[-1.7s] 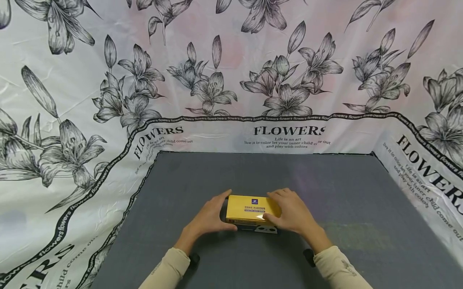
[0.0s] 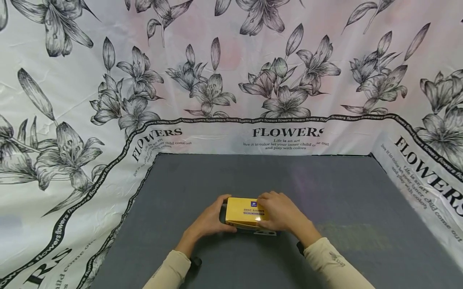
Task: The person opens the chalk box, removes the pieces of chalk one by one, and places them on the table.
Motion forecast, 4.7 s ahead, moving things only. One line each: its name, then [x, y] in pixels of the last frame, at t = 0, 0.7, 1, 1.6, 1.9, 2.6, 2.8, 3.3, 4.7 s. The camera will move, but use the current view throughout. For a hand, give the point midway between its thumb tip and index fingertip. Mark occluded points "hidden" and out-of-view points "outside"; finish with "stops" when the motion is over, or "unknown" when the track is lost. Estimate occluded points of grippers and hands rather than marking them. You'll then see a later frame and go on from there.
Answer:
right hand: [260, 214] [261, 211] [262, 211] [261, 208] [262, 207] [268, 203] [273, 201] [282, 204] [282, 199]

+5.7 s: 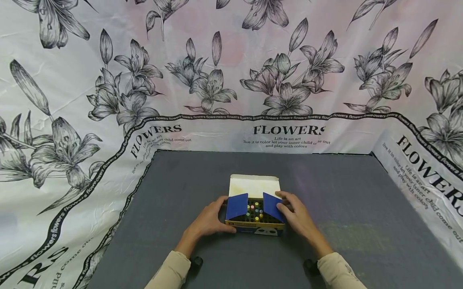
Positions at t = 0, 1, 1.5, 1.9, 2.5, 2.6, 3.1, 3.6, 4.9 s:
left hand: [238, 212] [236, 204] [248, 204] [247, 202] [240, 195] [238, 195] [227, 194] [220, 202] [227, 211]
right hand: [279, 197] [272, 201] [267, 203] [270, 200] [286, 196] [288, 196] [296, 204] [297, 208] [290, 211]

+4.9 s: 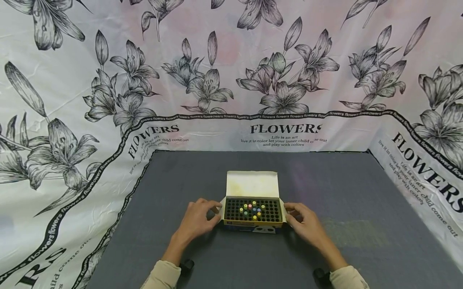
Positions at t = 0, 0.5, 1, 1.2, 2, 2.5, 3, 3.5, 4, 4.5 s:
left hand: [225, 210] [227, 210] [227, 210] [225, 209] [236, 205] stops
right hand: [287, 209] [285, 208] [284, 208] [286, 208] [286, 201] [270, 203] [264, 205] [264, 205] [264, 204] [264, 201]

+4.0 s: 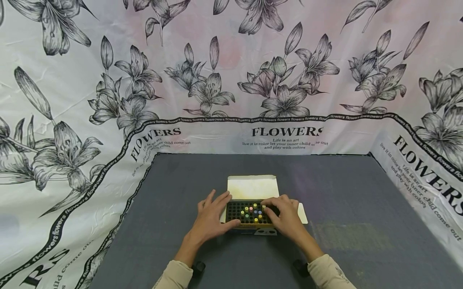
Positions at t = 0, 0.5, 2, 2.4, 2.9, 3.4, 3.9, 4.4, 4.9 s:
yellow-green chalk stick: [264, 208] [264, 206] [301, 204] [312, 207] [319, 215] [315, 227] [313, 237] stops
right hand: [265, 206] [265, 203] [306, 190] [318, 192] [322, 200] [314, 212] [309, 224] stops

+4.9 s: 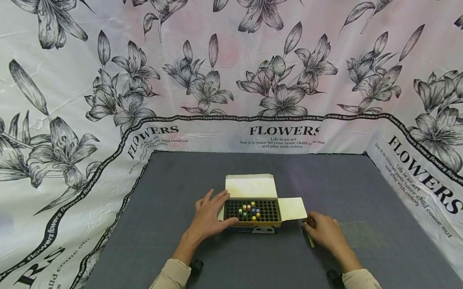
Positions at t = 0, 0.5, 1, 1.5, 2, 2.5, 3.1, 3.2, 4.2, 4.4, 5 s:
right hand: [306, 224] [304, 220] [314, 202] [302, 194] [273, 208] [262, 215] [262, 215] [262, 215] [261, 213] [261, 212] [264, 207]

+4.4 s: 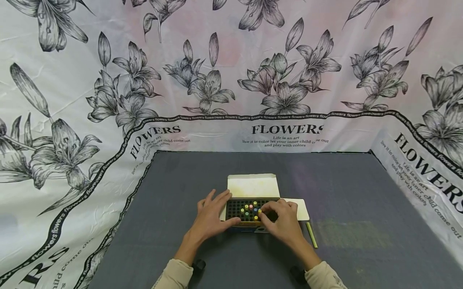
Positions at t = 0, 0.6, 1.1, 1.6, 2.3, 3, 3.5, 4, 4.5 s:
yellow chalk stick: [260, 212] [261, 209] [270, 205] [293, 200] [325, 204] [321, 227] [321, 234] stops
right hand: [263, 212] [266, 207] [277, 201] [302, 195] [333, 198] [321, 215] [319, 223] stops

